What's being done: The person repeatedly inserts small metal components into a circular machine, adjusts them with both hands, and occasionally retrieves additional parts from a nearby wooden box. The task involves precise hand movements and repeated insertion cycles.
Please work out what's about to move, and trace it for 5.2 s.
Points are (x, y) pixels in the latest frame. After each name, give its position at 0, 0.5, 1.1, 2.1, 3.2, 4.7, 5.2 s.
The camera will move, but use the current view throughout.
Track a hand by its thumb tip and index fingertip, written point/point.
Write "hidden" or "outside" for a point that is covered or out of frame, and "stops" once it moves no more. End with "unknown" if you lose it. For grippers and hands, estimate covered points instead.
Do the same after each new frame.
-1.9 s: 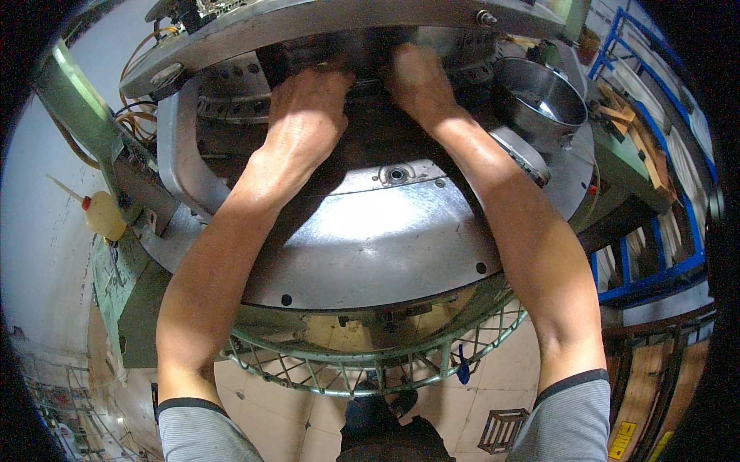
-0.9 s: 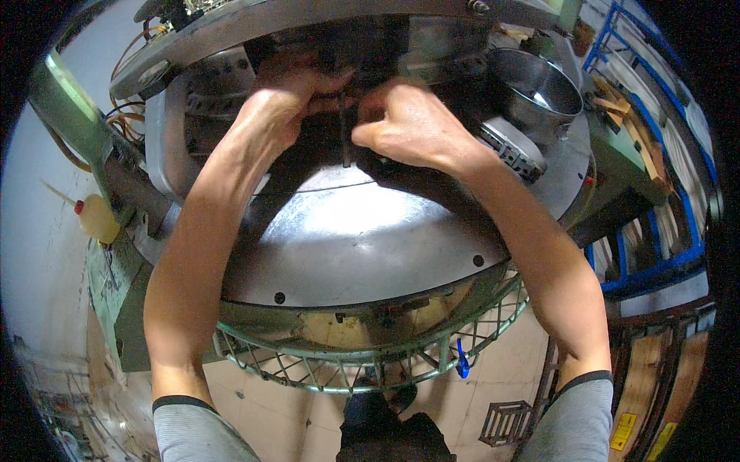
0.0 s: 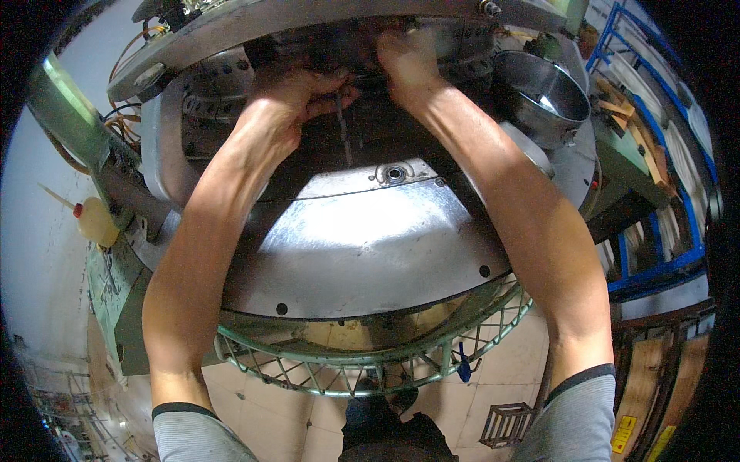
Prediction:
thin bunch of metal needles: (343, 127) (344, 127) (362, 187) (650, 220) hidden hidden hidden
narrow brown paper wrapper: hidden hidden hidden (670, 137) (637, 97) (633, 92) (640, 91)
left hand: (342, 70)/(344, 61) (338, 69)/(340, 62) (389, 123)/(391, 121) (662, 197)/(648, 172) (620, 108)/(613, 80) (616, 99)/(610, 71) (624, 98)/(618, 71)
right hand: (379, 16)/(375, 6) (389, 46)/(382, 34) (387, 99)/(388, 72) (658, 182)/(653, 170) (638, 78)/(637, 74) (634, 74)/(632, 72) (626, 74)/(623, 72)

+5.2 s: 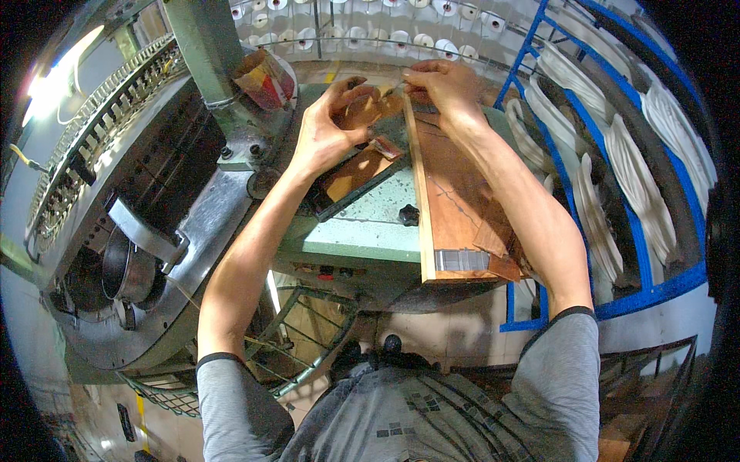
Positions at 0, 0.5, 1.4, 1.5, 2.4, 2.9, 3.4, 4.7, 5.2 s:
thick bundle of metal needles: hidden hidden hidden hidden (402, 115) (398, 112) (402, 114) (399, 117) (420, 106)
narrow brown paper wrapper: (368, 111) (346, 131) hidden hidden hidden hidden hidden hidden hidden
brown paper needle packet: (356, 172) (349, 178) (380, 151) (381, 150) (374, 153) (368, 165) (366, 160) (359, 177) (358, 180)
left hand: (372, 131)/(362, 83) (356, 131)/(336, 100) (379, 158)/(372, 109) (376, 160)/(370, 109) (368, 178)/(369, 137) (384, 159)/(369, 115) (379, 157)/(363, 117) (372, 178)/(374, 142) (380, 156)/(374, 119)
right hand: (406, 73)/(407, 72) (367, 149)/(392, 137) (408, 123)/(406, 115) (404, 118)/(401, 110) (407, 105)/(406, 102) (409, 91)/(406, 90) (418, 93)/(417, 91) (425, 77)/(421, 79) (447, 65)/(446, 67)

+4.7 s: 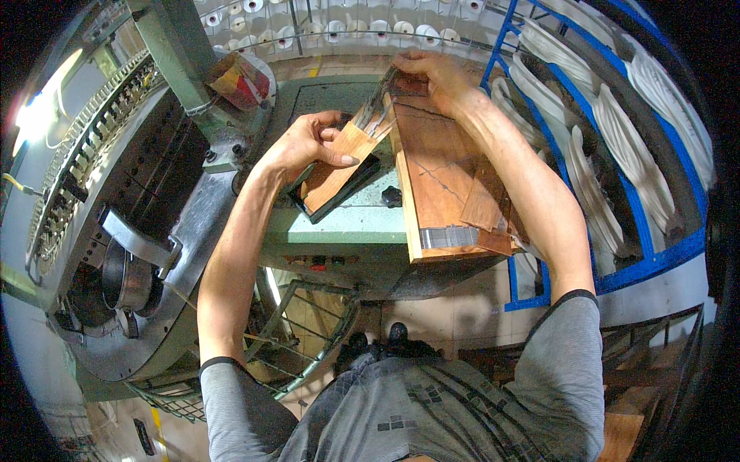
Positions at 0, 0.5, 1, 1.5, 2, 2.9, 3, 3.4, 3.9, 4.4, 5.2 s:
thick bundle of metal needles: (375, 102) (394, 89) (334, 260) (280, 391) (252, 461) outside outside (156, 454) (148, 428) (138, 409) (142, 408)
left hand: (352, 164)/(352, 129) (357, 141)/(349, 107) (352, 269)/(385, 295) (285, 385)/(305, 367) (223, 459)/(232, 445) (149, 457)/(148, 449) (149, 457)/(149, 448) (142, 450)/(145, 434) (144, 425)/(142, 416) (132, 408)/(126, 394) (138, 409)/(133, 393)
right hand: (396, 59)/(393, 62) (415, 45)/(415, 47) (325, 244)/(324, 225) (317, 346)/(297, 360) (267, 420)/(254, 440) (172, 447)/(170, 452) (172, 447)/(170, 450) (168, 453)/(172, 454) (161, 429)/(154, 426) (154, 420)/(153, 414) (156, 420)/(157, 417)

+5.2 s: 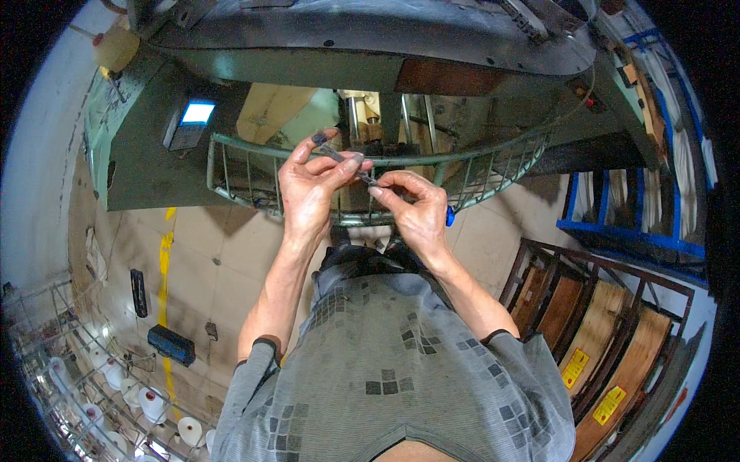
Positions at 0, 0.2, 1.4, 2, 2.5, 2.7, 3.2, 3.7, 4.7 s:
thick bundle of metal needles: (347, 165) (357, 166) (385, 179) (388, 183) (388, 186) (388, 188) (386, 182) (391, 177) (388, 198)
left hand: (355, 160)/(335, 132) (365, 160)/(345, 132) (384, 170)/(365, 141) (384, 175)/(363, 141) (388, 169)/(374, 138) (390, 170)/(375, 139) (383, 170)/(367, 143) (380, 169)/(365, 138) (393, 180)/(378, 147)
right hand: (375, 192)/(381, 184) (380, 198)/(384, 188) (398, 205)/(394, 201) (396, 203)/(396, 201) (395, 212)/(386, 207) (392, 216)/(384, 211) (397, 204)/(392, 200) (399, 204)/(391, 205) (401, 197)/(396, 177)

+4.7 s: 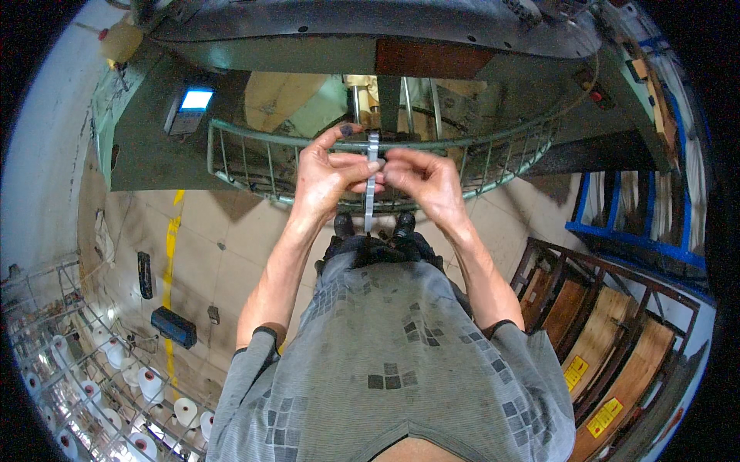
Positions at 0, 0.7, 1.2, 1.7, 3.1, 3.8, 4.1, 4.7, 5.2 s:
thick bundle of metal needles: (371, 181) (390, 190) (391, 185) (380, 53) outside outside outside outside hidden
left hand: (375, 163)/(363, 131) (396, 204)/(385, 158) (392, 202)/(375, 145) (402, 64)/(346, 6) outside stops
right hand: (384, 181)/(382, 161) (396, 158)/(400, 138) (396, 163)/(394, 150) (405, 87)/(405, 51) outside outside outside outside outside

